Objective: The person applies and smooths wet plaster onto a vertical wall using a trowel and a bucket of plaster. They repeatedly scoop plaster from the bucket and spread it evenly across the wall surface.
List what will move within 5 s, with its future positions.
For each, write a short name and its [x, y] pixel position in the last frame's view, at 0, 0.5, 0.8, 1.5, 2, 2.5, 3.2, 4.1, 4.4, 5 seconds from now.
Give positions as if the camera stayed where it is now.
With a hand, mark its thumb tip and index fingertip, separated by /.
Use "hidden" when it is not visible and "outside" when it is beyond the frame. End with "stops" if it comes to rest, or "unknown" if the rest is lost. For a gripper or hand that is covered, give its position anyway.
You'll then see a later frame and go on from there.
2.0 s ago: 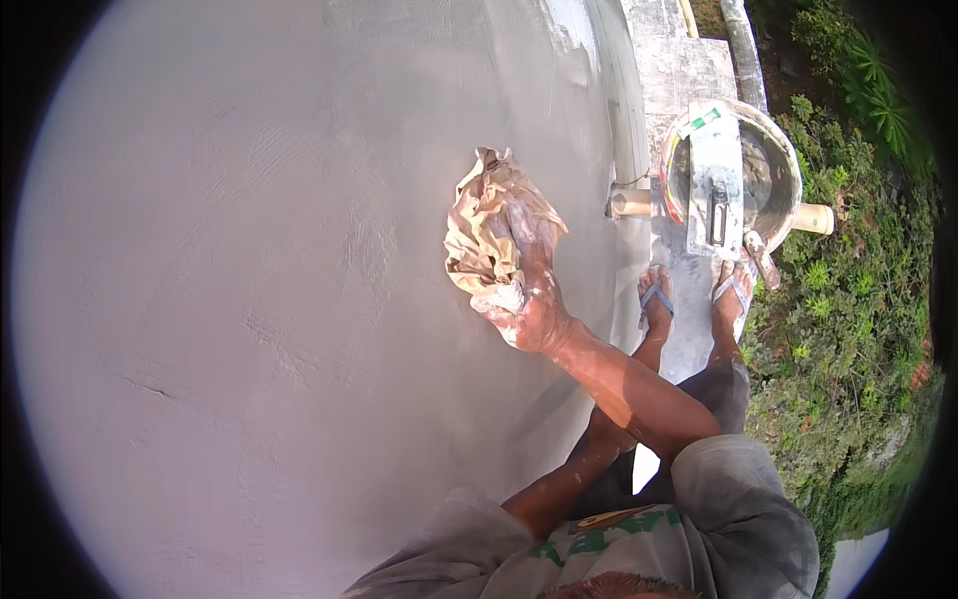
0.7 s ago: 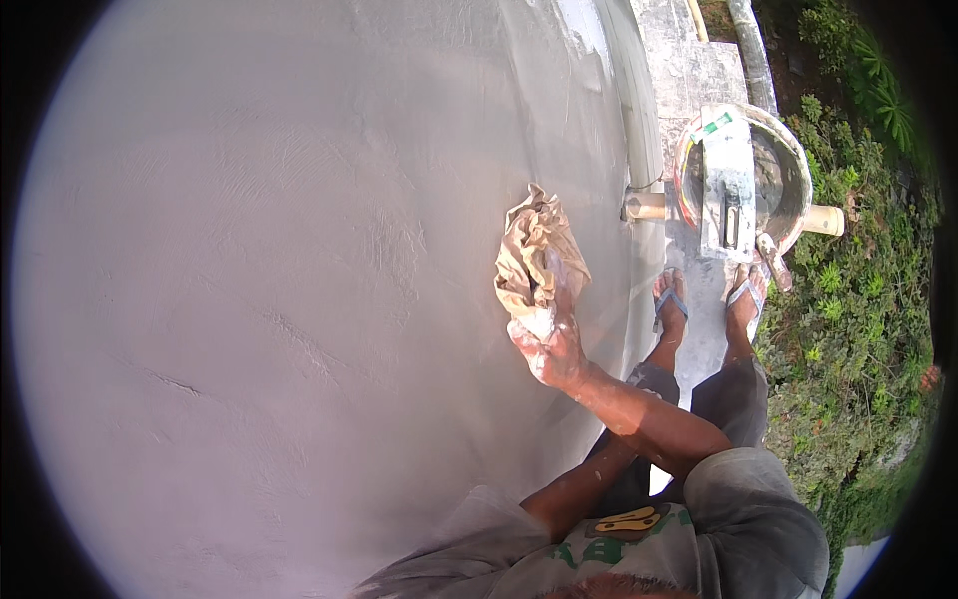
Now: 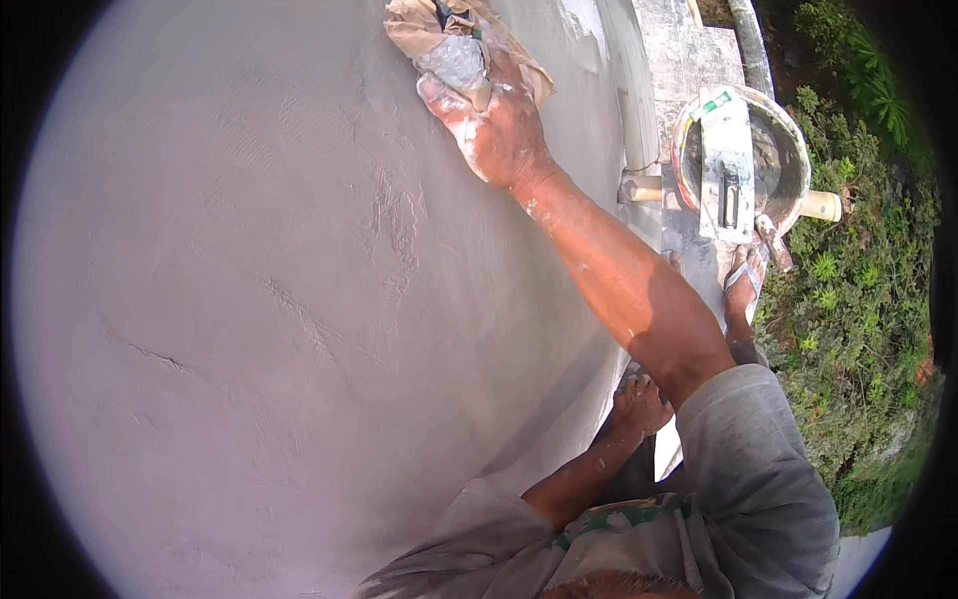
crumpled brown paper wad: [461, 42] [507, 45] [488, 275] [569, 137] [577, 131] [581, 154] [504, 273] [470, 64] [406, 80] [394, 40]
left hand: [666, 402]/[653, 374] [671, 397]/[654, 377] [663, 391]/[646, 371] [665, 400]/[655, 378] [658, 397]/[650, 387] [665, 400]/[650, 384] [658, 405]/[650, 383] [639, 418]/[627, 397] [637, 424]/[628, 402] [643, 418]/[634, 396]
right hand: [428, 124]/[440, 96] [470, 99]/[486, 72] [471, 313]/[471, 276] [539, 174]/[544, 156] [564, 143]/[571, 136] [563, 176]/[572, 163] [480, 350]/[479, 307] [419, 109]/[440, 82] [389, 147]/[406, 111] [346, 77]/[380, 46]

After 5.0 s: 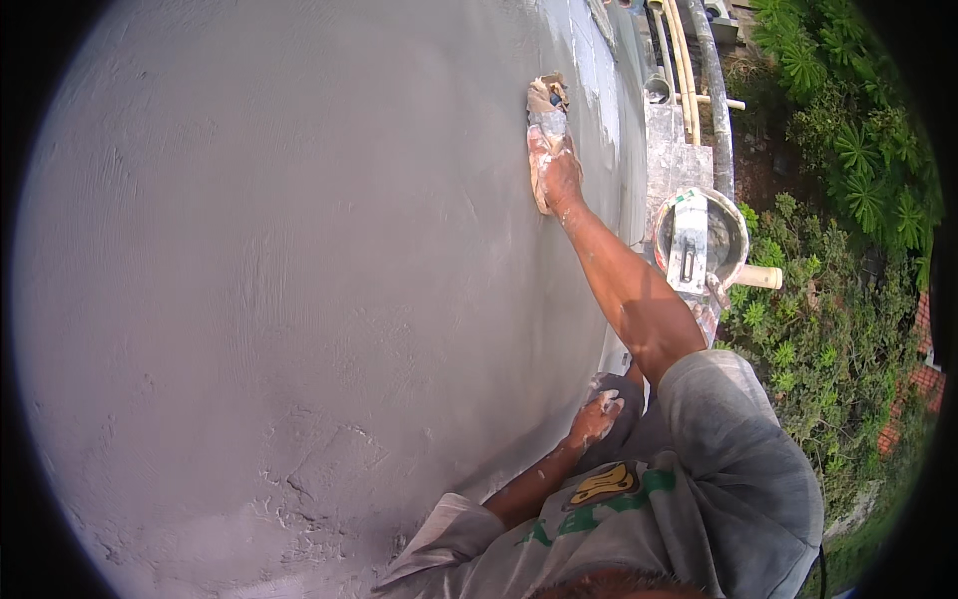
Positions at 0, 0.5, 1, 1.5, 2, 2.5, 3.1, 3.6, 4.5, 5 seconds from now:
crumpled brown paper wad: [548, 132] [538, 131] [525, 144] [523, 158] [491, 71] [647, 192] [618, 244] [618, 223] hidden hidden
left hand: [621, 402]/[612, 393] [613, 405]/[607, 395] [613, 407]/[607, 398] [620, 394]/[615, 385] [611, 366]/[608, 355] [636, 284]/[584, 222] [638, 280]/[586, 200] [593, 241]/[561, 161] [527, 341]/[542, 322] [575, 348]/[584, 328]
right hand: [527, 140]/[533, 129] [520, 145]/[524, 135] [511, 150]/[515, 146] [515, 159]/[527, 148] [479, 75]/[487, 87] [661, 195]/[647, 183] [639, 219]/[659, 184] [643, 339]/[682, 237] unknown

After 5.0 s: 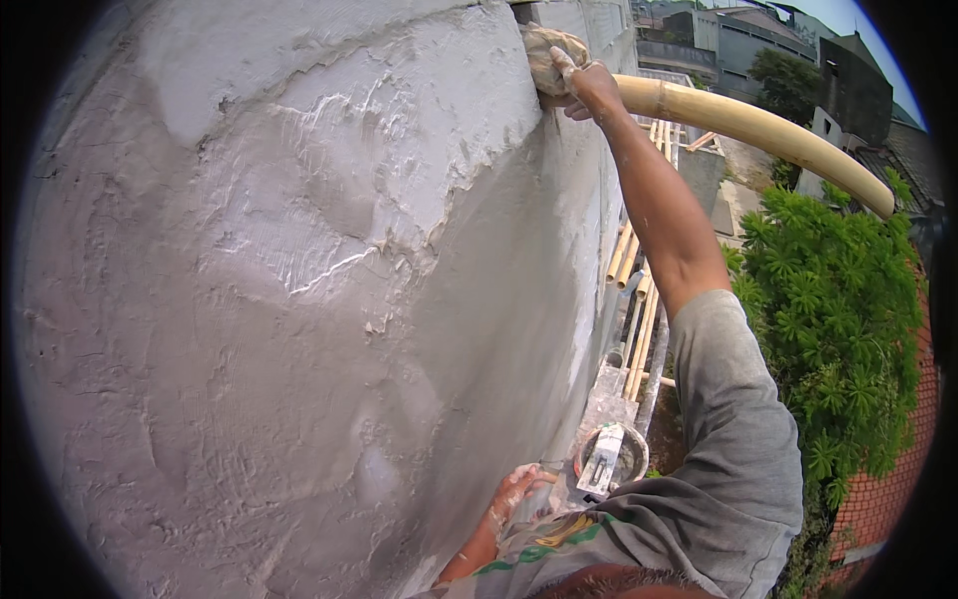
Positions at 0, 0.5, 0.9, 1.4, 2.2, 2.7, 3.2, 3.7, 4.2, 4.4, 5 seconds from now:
rectangular steel plastering trowel: [602, 461] [602, 461] [602, 461] [602, 461] [602, 461] [594, 486] [567, 509] [564, 509] [558, 501] [558, 495] [571, 482]
pointed wooden-handled trowel: [614, 489] [614, 489] [614, 489] [614, 489] [614, 489] [614, 487] [618, 462] [623, 461] [605, 476] [608, 478] [615, 485]
left hand: [533, 467]/[536, 466] [521, 467]/[525, 465] [526, 465]/[530, 462] [529, 466]/[532, 465] [595, 487]/[583, 472] [585, 497]/[577, 485] [559, 516]/[559, 516] [558, 518]/[563, 516] [550, 510]/[555, 509] [552, 511]/[555, 505] [564, 496]/[569, 494]
right hand: [553, 55]/[572, 80] [538, 67]/[559, 62] [542, 70]/[559, 61] [603, 176]/[624, 161] [619, 509]/[629, 507] [612, 496]/[621, 496] [629, 484]/[632, 478] [630, 472]/[633, 470] [602, 500]/[608, 497] [604, 507]/[608, 503] [609, 526]/[616, 520]

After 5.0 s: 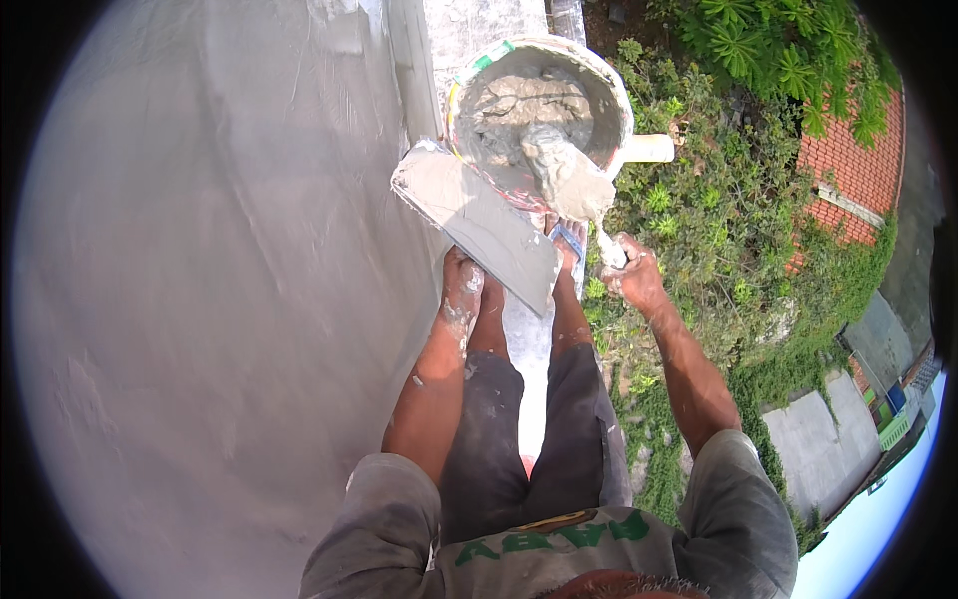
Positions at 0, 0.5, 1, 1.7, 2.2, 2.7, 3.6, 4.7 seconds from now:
rectangular steel plastering trowel: [477, 228] [493, 223] [489, 214] [474, 226] [469, 224] [480, 216] [488, 204] [492, 220]
pointed wooden-handled trowel: [578, 186] [558, 245] [601, 206] [553, 173] [545, 176] [601, 178] [547, 236] [538, 60]
left hand: [481, 255]/[490, 243] [496, 227]/[503, 217] [479, 221]/[495, 208] [459, 230]/[475, 220] [457, 233]/[467, 223] [470, 225]/[476, 212] [499, 230]/[481, 207] [495, 227]/[504, 204]
right hand: [598, 272]/[604, 246] [586, 365]/[597, 325] [607, 306]/[622, 273] [586, 209]/[586, 196] [567, 226]/[560, 207] [610, 273]/[614, 246] [572, 381]/[578, 337] [541, 87]/[524, 59]

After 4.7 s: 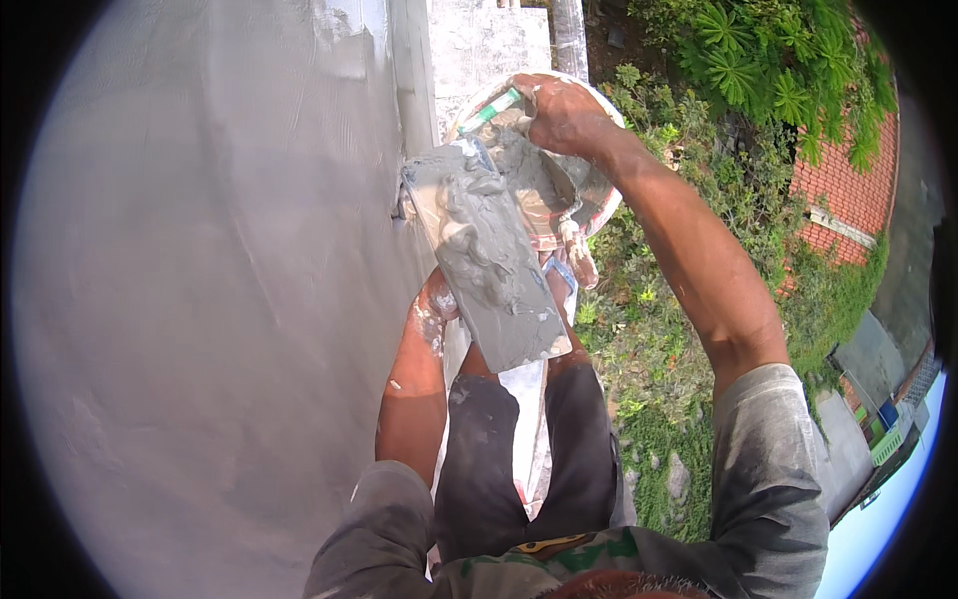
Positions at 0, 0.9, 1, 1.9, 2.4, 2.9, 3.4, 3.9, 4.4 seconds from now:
rectangular steel plastering trowel: [485, 255] [496, 268] [495, 270] [488, 257] [508, 245] [457, 212] [393, 183] [367, 169] [329, 211]
plaster bucket with green grip: [537, 157] [534, 33] [534, 36] [528, 44] stops
left hand: [488, 262]/[497, 239] [501, 262]/[512, 237] [504, 262]/[515, 236] [474, 270]/[483, 242] [478, 256]/[486, 223] [373, 307]/[381, 282] [374, 337]/[382, 301] [379, 387]/[390, 350] [373, 374]/[380, 336]
right hand: [539, 124]/[523, 94] [585, 47]/[580, 35] [593, 54]/[584, 41] [577, 252]/[572, 238] [530, 259]/[506, 250] [449, 224]/[439, 214] [405, 194]/[400, 185] [383, 176]/[380, 173] [366, 213]/[354, 199]

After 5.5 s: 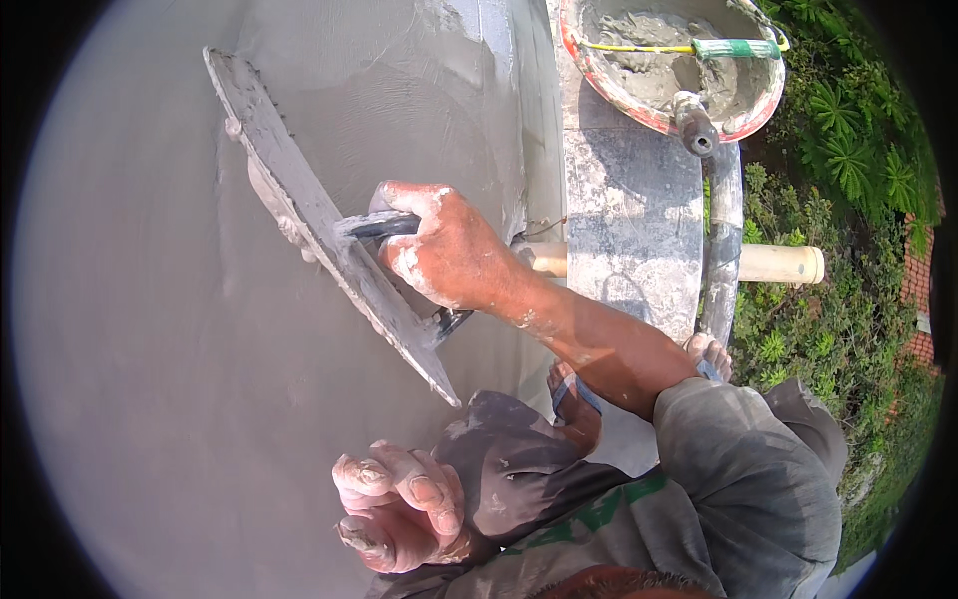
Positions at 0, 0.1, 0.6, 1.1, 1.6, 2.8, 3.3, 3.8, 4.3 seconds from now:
rectangular steel plastering trowel: [332, 228] [318, 234] [493, 141] [404, 149] [508, 135] [508, 169] [403, 103] [503, 236] [466, 101]
left hand: [337, 526]/[368, 467] [324, 542]/[354, 495] [310, 492]/[352, 436] [319, 393]/[409, 318] [313, 407]/[381, 355] [356, 458]/[423, 421] [354, 417]/[423, 386] [365, 416]/[426, 386] [342, 417]/[408, 387]
right hand: [396, 243]/[390, 230] [385, 244]/[375, 229] [512, 135]/[509, 140] [455, 159]/[458, 155] [523, 142]/[519, 138] [520, 166]/[521, 169] [425, 72]/[428, 81] [516, 236]/[515, 238] [484, 88]/[483, 92]

